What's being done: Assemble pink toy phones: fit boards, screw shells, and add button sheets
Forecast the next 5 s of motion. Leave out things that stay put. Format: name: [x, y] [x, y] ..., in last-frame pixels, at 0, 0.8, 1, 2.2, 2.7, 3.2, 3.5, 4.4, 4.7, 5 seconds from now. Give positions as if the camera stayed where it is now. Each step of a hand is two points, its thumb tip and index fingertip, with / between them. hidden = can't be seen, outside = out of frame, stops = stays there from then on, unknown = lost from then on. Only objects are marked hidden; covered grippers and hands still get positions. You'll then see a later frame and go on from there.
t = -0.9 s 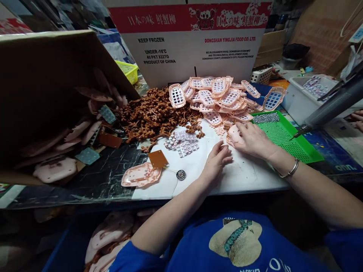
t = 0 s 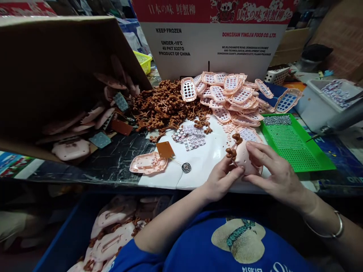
pink toy phone shell with brown antlers: [246, 159] [252, 171] [255, 170] [244, 170] [246, 172] [250, 205] [258, 196] [268, 170] stops
pink front shell with keypad: [252, 162] [257, 181] [259, 180] [247, 178] [246, 180] hidden hidden hidden hidden hidden
gray electric screwdriver: [347, 119] [347, 119] [347, 119] [347, 119] [347, 119] outside outside outside outside outside
left hand: [245, 170]/[246, 153] [247, 174]/[249, 161] [248, 171]/[250, 165] [245, 171]/[238, 162] [240, 163]/[234, 156] [255, 194]/[258, 189] [266, 185]/[266, 182] [276, 160]/[269, 156] stops
right hand: [244, 174]/[245, 145] [253, 168]/[250, 160] [254, 166]/[251, 160] [246, 167]/[243, 158] [265, 160]/[260, 150] outside/[361, 109] [342, 116]/[353, 100] [320, 113]/[324, 110] [356, 111]/[351, 103] [326, 133]/[329, 115]

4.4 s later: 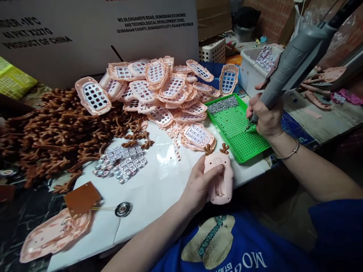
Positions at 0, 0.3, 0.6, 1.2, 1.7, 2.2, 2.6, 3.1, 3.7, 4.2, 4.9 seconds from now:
pink toy phone shell with brown antlers: [219, 177] [219, 177] [219, 179] [221, 181] [225, 178] [224, 179] [225, 180] [223, 183] [226, 185] [240, 213] [202, 161]
gray electric screwdriver: [290, 70] hidden hidden hidden [304, 63] [298, 69] hidden hidden hidden [311, 64] hidden
left hand: [223, 164]/[219, 157] [223, 164]/[218, 157] [224, 165]/[218, 156] [226, 164]/[220, 156] [224, 166]/[223, 156] [228, 171]/[223, 156] [229, 173]/[223, 160] [229, 175]/[223, 161] [229, 174]/[225, 163] [245, 228]/[252, 203] [205, 163]/[203, 147]
right hand: [250, 96]/[255, 89] [269, 96]/[265, 83] [237, 145]/[238, 112] [228, 150]/[227, 128] [256, 94]/[263, 87] [251, 98]/[261, 89] [265, 103]/[265, 102] [221, 140]/[224, 118] [213, 160]/[217, 137] [259, 96]/[267, 89] [273, 96]/[274, 94]

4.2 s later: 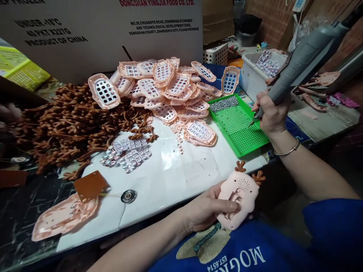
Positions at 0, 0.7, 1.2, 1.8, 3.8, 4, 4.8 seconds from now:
pink toy phone shell with brown antlers: [238, 199] [204, 153] [201, 153] [206, 152] [196, 156] [192, 161] [180, 178]
gray electric screwdriver: [298, 64] [299, 80] [278, 108] [298, 104] [258, 137] [261, 135] [256, 126]
left hand: [241, 211]/[248, 192] [207, 153]/[205, 140] [206, 153]/[203, 140] [210, 150]/[204, 139] [203, 154]/[200, 144] unknown
right hand: [257, 93]/[264, 88] [266, 89]/[267, 89] [224, 143]/[227, 112] [232, 149]/[231, 123] [194, 178]/[202, 145] [198, 182]/[206, 156] [202, 189]/[190, 175]

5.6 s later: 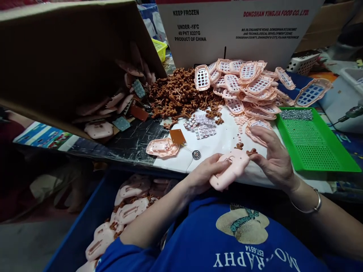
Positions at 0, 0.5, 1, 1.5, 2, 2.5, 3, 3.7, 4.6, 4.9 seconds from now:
pink toy phone shell with brown antlers: [230, 168] [230, 171] [136, 219] hidden hidden hidden hidden hidden hidden hidden
pink phone back shell: [163, 148] [163, 148] [163, 148] [165, 149] [219, 161] [229, 163] [229, 163] [231, 159] stops
green and brown circuit board: [178, 137] [178, 137] [178, 137] [178, 137] [225, 147] [235, 145] [234, 146] [220, 150] [224, 153] [225, 152]
small round black speaker: [196, 155] [196, 155] [196, 155] [194, 156] [249, 154] [260, 161] [260, 162] [239, 151] [239, 157] [239, 158]
left hand: [230, 162]/[233, 163] [230, 179]/[232, 170] [153, 209]/[152, 208] [167, 158]/[166, 140] [222, 176]/[219, 147] [233, 149]/[232, 147] [233, 149]/[238, 144] [214, 158]/[220, 149] [224, 166]/[226, 148] [225, 166]/[226, 145]
right hand: [247, 161]/[249, 133] [238, 174]/[234, 168] [238, 170]/[232, 164] [197, 159]/[196, 158] [251, 153]/[245, 152] [262, 168]/[259, 163] [262, 164]/[259, 160] [242, 150]/[238, 150] [243, 158]/[237, 155] [244, 158]/[239, 159]

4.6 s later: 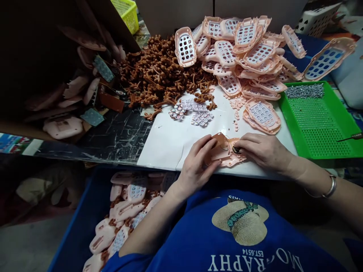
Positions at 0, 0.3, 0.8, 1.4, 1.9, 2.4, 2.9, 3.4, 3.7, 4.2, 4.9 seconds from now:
pink phone back shell: [228, 153] [227, 154] [230, 153] [229, 153] [235, 152] [238, 156] [236, 153] [236, 154] [235, 154] [236, 156] [237, 156]
green and brown circuit board: [218, 145] [219, 145] [223, 143] [241, 134] [256, 133] [259, 138] [259, 152] [255, 143] [247, 140] [242, 139] [237, 140]
left hand: [218, 161]/[219, 140] [220, 161]/[219, 137] [219, 162]/[225, 137] [219, 159]/[219, 132] [240, 149]/[235, 137] [236, 149]/[236, 151] [235, 159]/[234, 158] [236, 156]/[233, 158] stops
right hand: [241, 150]/[234, 146] [242, 150]/[236, 151] [244, 149]/[235, 149] [247, 141]/[240, 137] [259, 141]/[255, 139] [261, 145]/[257, 140] [260, 152]/[253, 151] [256, 144]/[252, 146] [251, 141]/[244, 128] [247, 140]/[240, 122] [242, 139]/[232, 124]

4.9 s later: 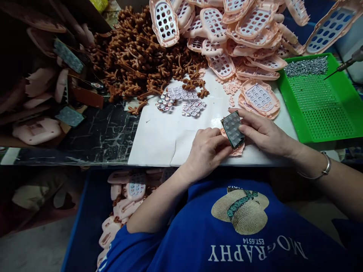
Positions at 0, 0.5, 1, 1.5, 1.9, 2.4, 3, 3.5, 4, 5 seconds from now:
pink phone back shell: [234, 147] [234, 147] [235, 148] [235, 149] [236, 147] [233, 147] [223, 147] [225, 146] [217, 147] [227, 153]
green and brown circuit board: [233, 129] [231, 131] [229, 131] [230, 130] [230, 130] [228, 131] [224, 132] [223, 135] [220, 141] [229, 147]
left hand: [233, 146]/[230, 147] [233, 146]/[231, 147] [232, 146]/[231, 146] [232, 146]/[231, 145] [232, 145]/[231, 145] [229, 144]/[231, 144] [220, 151]/[215, 122] [228, 149]/[214, 110] [216, 158]/[204, 116] [229, 164]/[212, 123]
right hand: [238, 128]/[226, 112] [235, 130]/[223, 114] [234, 128]/[220, 116] [234, 127]/[219, 116] [234, 128]/[218, 117] [233, 126]/[221, 117] [226, 126]/[225, 127] [222, 130]/[220, 129] [222, 135]/[215, 132] [229, 139]/[221, 139]

